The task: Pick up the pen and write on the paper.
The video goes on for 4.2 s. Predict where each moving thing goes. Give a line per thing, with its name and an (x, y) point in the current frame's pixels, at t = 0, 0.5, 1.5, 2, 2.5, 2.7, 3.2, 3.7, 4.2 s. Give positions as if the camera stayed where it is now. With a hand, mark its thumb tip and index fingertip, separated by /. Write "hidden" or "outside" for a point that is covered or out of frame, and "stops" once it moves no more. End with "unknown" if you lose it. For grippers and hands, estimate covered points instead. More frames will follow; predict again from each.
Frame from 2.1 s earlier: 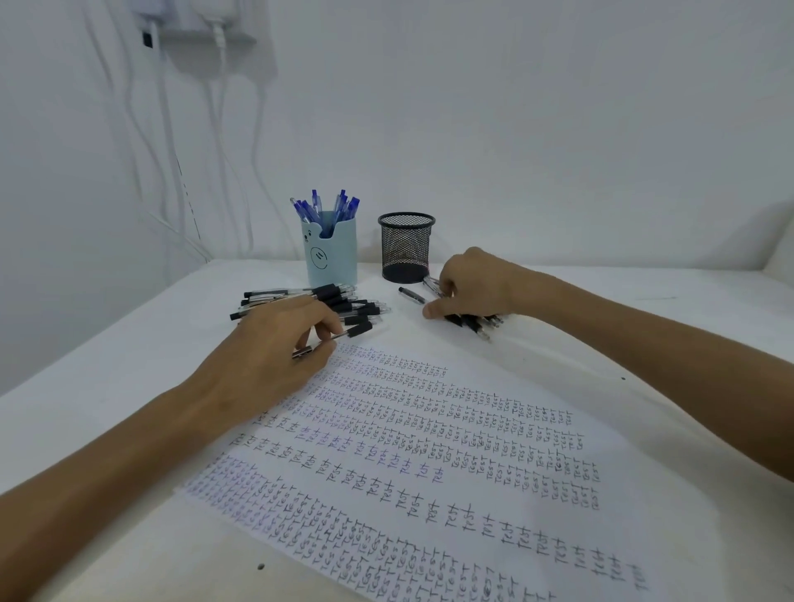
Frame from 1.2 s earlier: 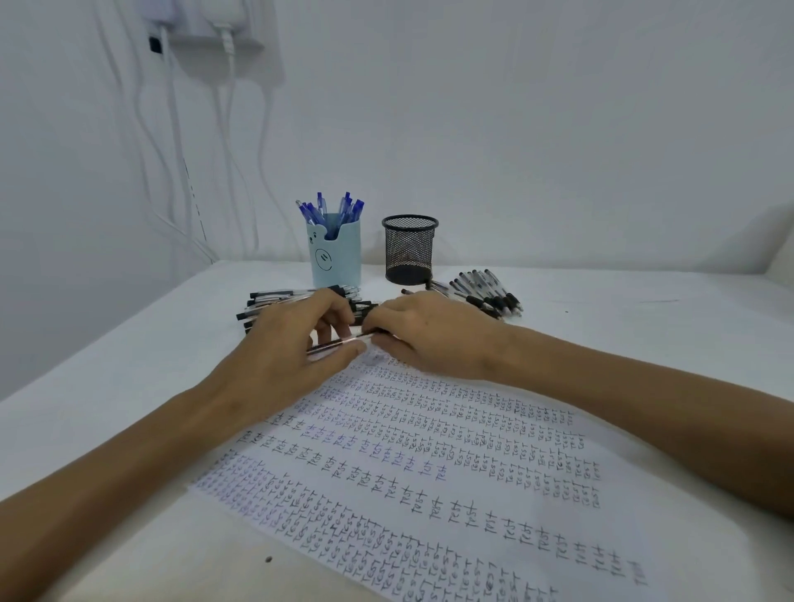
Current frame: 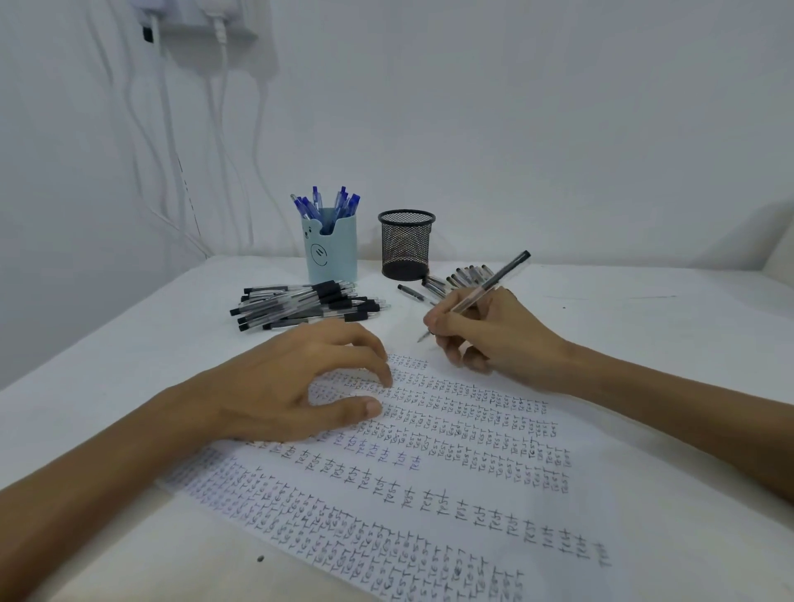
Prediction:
clear pen with black grip: (475, 295) (469, 301) (468, 302) (467, 301) (476, 289) (474, 290) (462, 296) (454, 282) hidden
left hand: (380, 403)/(393, 372) (385, 421)/(405, 371) (384, 419)/(415, 383) (381, 417)/(406, 369) (381, 398)/(402, 367) (350, 338)/(360, 333) (276, 312)/(279, 293) (269, 307)/(278, 295) (267, 294)/(285, 283)
right hand: (430, 319)/(433, 332) (433, 338)/(444, 350) (433, 340)/(446, 349) (434, 336)/(448, 347) (441, 319)/(451, 334) (438, 300)/(439, 322) (458, 269)/(440, 302) (424, 280)/(458, 290) (416, 273)/(431, 268)

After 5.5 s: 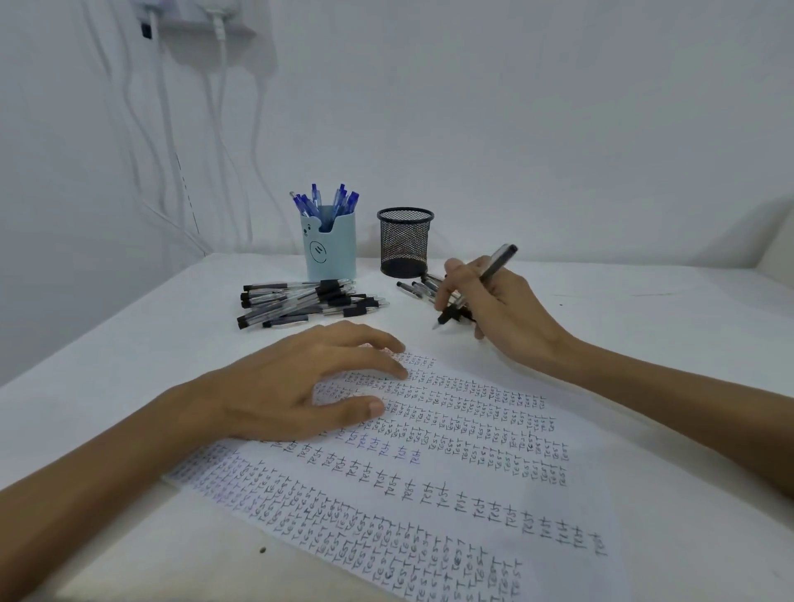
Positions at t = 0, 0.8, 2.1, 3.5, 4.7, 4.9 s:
clear pen with black grip: (475, 285) (476, 298) (473, 303) (475, 296) (473, 303) (476, 303)
left hand: (385, 402)/(410, 371) (384, 407)/(401, 366) (382, 409)/(410, 378) (381, 410)/(407, 369) (278, 320)/(289, 301) (286, 318)/(293, 301)
right hand: (452, 255)/(441, 309) (439, 343)/(445, 352) (433, 347)/(441, 352) (438, 340)/(446, 348) (457, 282)/(446, 304) (444, 275)/(452, 300)

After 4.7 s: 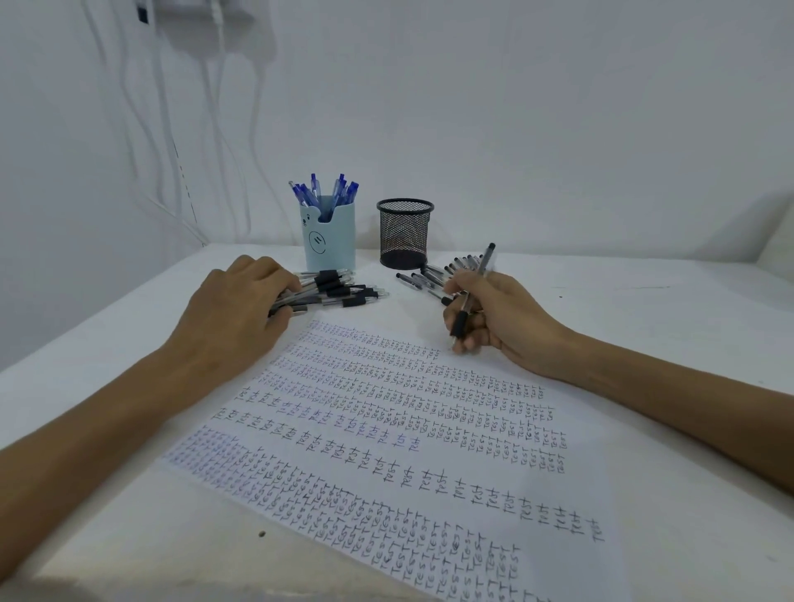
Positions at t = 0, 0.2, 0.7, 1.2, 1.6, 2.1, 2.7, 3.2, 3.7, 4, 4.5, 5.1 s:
white paper with handwriting: (396, 439) (396, 439) (396, 439) (396, 439) (396, 439) (396, 439) (396, 439) (373, 437) stops
clear pen with black grip: (473, 294) (476, 294) (458, 274) hidden hidden hidden hidden hidden hidden hidden hidden hidden
clear pen with black grip: hidden hidden hidden (302, 303) (320, 302) (401, 289) (481, 267) (471, 284) (462, 288) stops
left hand: (277, 310)/(289, 291) (285, 308)/(292, 291) (285, 310)/(293, 310) (290, 303)/(297, 293) (322, 302)/(329, 281) (337, 289)/(347, 280) (383, 378)/(409, 364) (372, 374)/(390, 366) (380, 387)/(407, 367) stops
right hand: (457, 273)/(446, 294) (445, 265)/(452, 291) (431, 265)/(447, 263) (426, 265)/(434, 268) (365, 300)/(359, 262) (371, 299)/(430, 302) (446, 243)/(459, 295) (426, 303)/(427, 312) (423, 329)/(430, 338) stops

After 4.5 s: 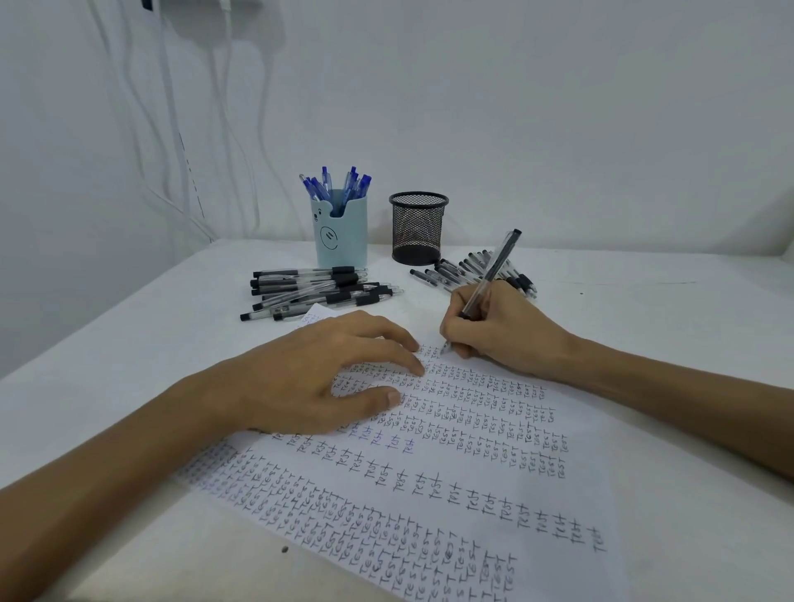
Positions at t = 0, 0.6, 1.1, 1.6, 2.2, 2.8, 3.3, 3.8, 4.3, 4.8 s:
clear pen with black grip: (484, 285) (481, 286) (482, 283) (489, 285) (480, 268) hidden hidden hidden hidden hidden
clear pen with black grip: hidden hidden hidden hidden hidden hidden (337, 270) (415, 275) (480, 265) (487, 283)
clear pen with black grip: (309, 303) (309, 303) (309, 303) (311, 298) (322, 302) (329, 301) (323, 305) (315, 310) (306, 316) (306, 316)
left hand: (403, 390)/(427, 369) (399, 394)/(426, 371) (401, 388)/(426, 366) (302, 306)/(310, 290) (289, 298)/(302, 294) (291, 304)/(302, 301) (312, 275)/(328, 260) (373, 321)/(374, 298) (396, 393)/(419, 362) (396, 394)/(419, 363)
right hand: (442, 331)/(451, 341) (441, 330)/(450, 340) (443, 327)/(451, 338) (453, 272)/(450, 301) (466, 239)/(462, 278) (442, 262)/(455, 257) (390, 288)/(386, 255) (385, 288)/(444, 290) (454, 248)/(452, 283) (446, 315)/(440, 323)

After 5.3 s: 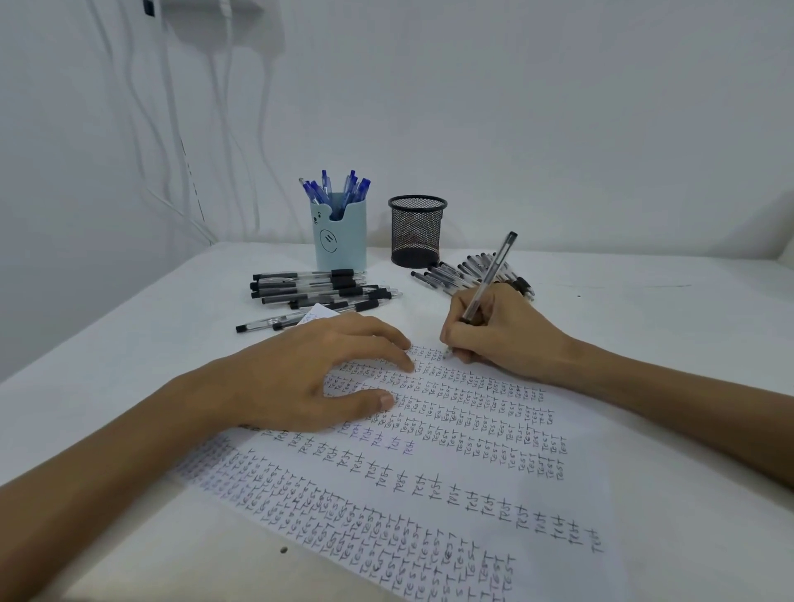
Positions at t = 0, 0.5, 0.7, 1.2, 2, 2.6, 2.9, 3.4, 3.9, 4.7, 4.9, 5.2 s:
clear pen with black grip: (483, 289) (479, 287) (480, 287) (480, 286) (498, 275) (492, 287) (481, 256) hidden hidden hidden hidden hidden
clear pen with black grip: hidden hidden hidden hidden hidden hidden hidden (298, 301) (345, 288) (390, 295) (401, 306) (432, 281)
clear pen with black grip: (304, 318) (304, 318) (304, 318) (304, 318) (319, 314) (330, 311) (334, 309) (343, 313) stops
left hand: (395, 396)/(418, 363) (394, 396)/(416, 365) (394, 396)/(416, 365) (392, 396)/(418, 365) (356, 336)/(370, 324) (290, 314)/(301, 309) (284, 310)/(297, 312) (280, 301)/(290, 304) (337, 298)/(339, 268) (363, 312)/(361, 287) (364, 295)/(365, 289) (371, 327)/(386, 321)
right hand: (445, 334)/(451, 344) (445, 334)/(455, 344) (445, 333)/(456, 344) (445, 331)/(456, 341) (464, 272)/(458, 307) (465, 272)/(466, 288) (464, 261)/(481, 265) (463, 255)/(477, 259) (391, 298)/(390, 269) (397, 298)/(403, 297) (380, 314)/(424, 306) (393, 288)/(448, 306)

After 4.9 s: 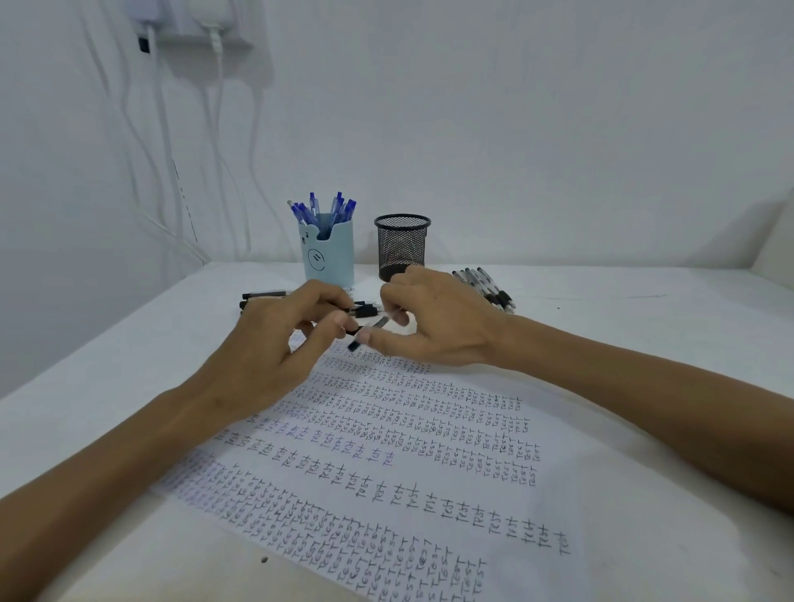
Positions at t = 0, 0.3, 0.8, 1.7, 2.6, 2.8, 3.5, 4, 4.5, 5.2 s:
clear pen with black grip: (383, 321) (411, 297) (468, 294) (465, 308) (465, 301) (465, 301) (480, 291) (477, 303) (469, 267) hidden
left hand: (346, 313)/(347, 306) (352, 343)/(368, 337) (383, 417)/(404, 366) (380, 422)/(412, 378) (381, 422)/(413, 378) (380, 421)/(412, 379) (377, 397)/(400, 366) (316, 337)/(323, 338) (318, 347)/(319, 348) (312, 345)/(316, 346)
right hand: (362, 330)/(406, 321) (373, 305)/(428, 320) (445, 271)/(428, 316) (432, 350)/(438, 357) (434, 342)/(443, 353) (434, 344)/(445, 354) (449, 303)/(447, 329) (443, 311)/(450, 304) (454, 261)/(465, 272) (421, 270)/(429, 278)

